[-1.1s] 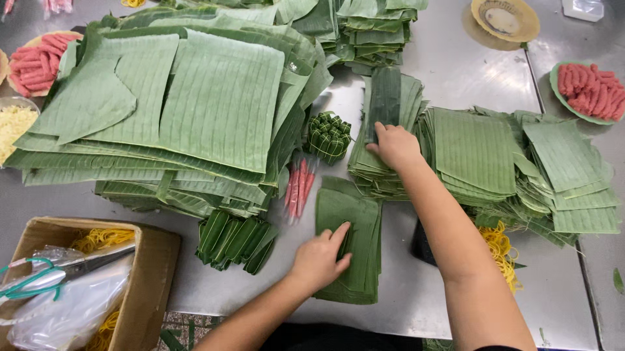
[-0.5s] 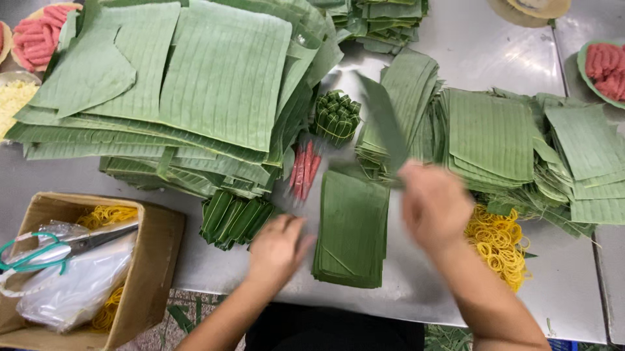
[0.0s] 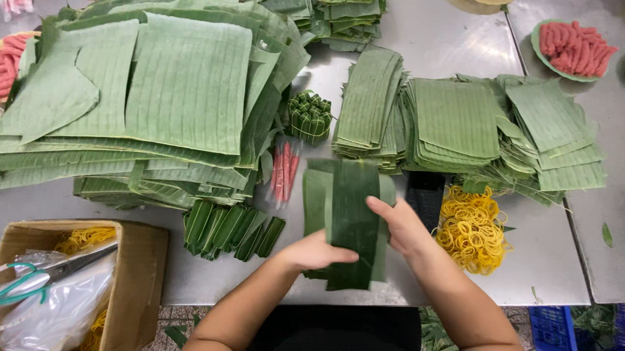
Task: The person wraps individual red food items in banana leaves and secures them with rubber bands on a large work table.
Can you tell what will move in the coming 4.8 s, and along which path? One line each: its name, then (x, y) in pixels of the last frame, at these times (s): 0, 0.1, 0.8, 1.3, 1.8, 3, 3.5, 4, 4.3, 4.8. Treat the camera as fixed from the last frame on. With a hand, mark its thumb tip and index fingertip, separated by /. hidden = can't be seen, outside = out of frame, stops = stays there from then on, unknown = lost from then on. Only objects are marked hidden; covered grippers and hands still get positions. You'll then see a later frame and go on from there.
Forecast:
narrow banana leaf strips: (353, 222) (358, 226) (356, 205) (371, 215) (368, 190) (373, 214) (349, 215) (347, 219) (352, 212) (355, 217)
plastic-wrapped red meat stick: (286, 168) (286, 168) (286, 168) (286, 168) (286, 168) (286, 168) (286, 168) (320, 165) (341, 219) (355, 233)
left hand: (353, 252)/(366, 230) (357, 253)/(368, 231) (338, 207)/(345, 204) (332, 231)/(343, 237) (359, 227)/(351, 200) (336, 245)/(317, 208) (303, 202)/(302, 189) (312, 185)/(308, 174) (331, 219)/(335, 214) (337, 232)/(330, 234)
right hand: (373, 204)/(361, 203) (369, 198)/(361, 194) (369, 201)/(358, 196) (381, 205)/(374, 197) (363, 208)/(356, 202) (377, 221)/(374, 209) (350, 243)/(338, 227) (345, 234)/(341, 216) (357, 236)/(351, 232) (372, 234)/(378, 237)

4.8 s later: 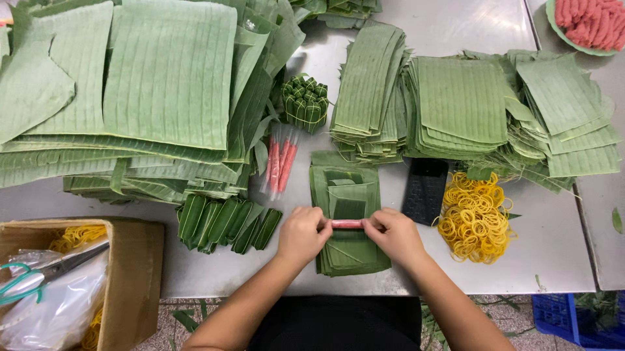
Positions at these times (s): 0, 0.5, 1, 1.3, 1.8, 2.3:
narrow banana leaf strips: (348, 207) (341, 217) (340, 220) (344, 211) (340, 207) (342, 235)
left hand: (329, 223)/(321, 225) (336, 239)/(335, 227) (334, 238)/(332, 232) (337, 228)/(338, 217) (340, 260)/(343, 253) (337, 257)/(339, 250)
right hand: (366, 224)/(372, 226) (348, 240)/(345, 228) (344, 243)/(343, 230) (350, 234)/(345, 220) (356, 219)/(349, 201) (354, 256)/(349, 232)

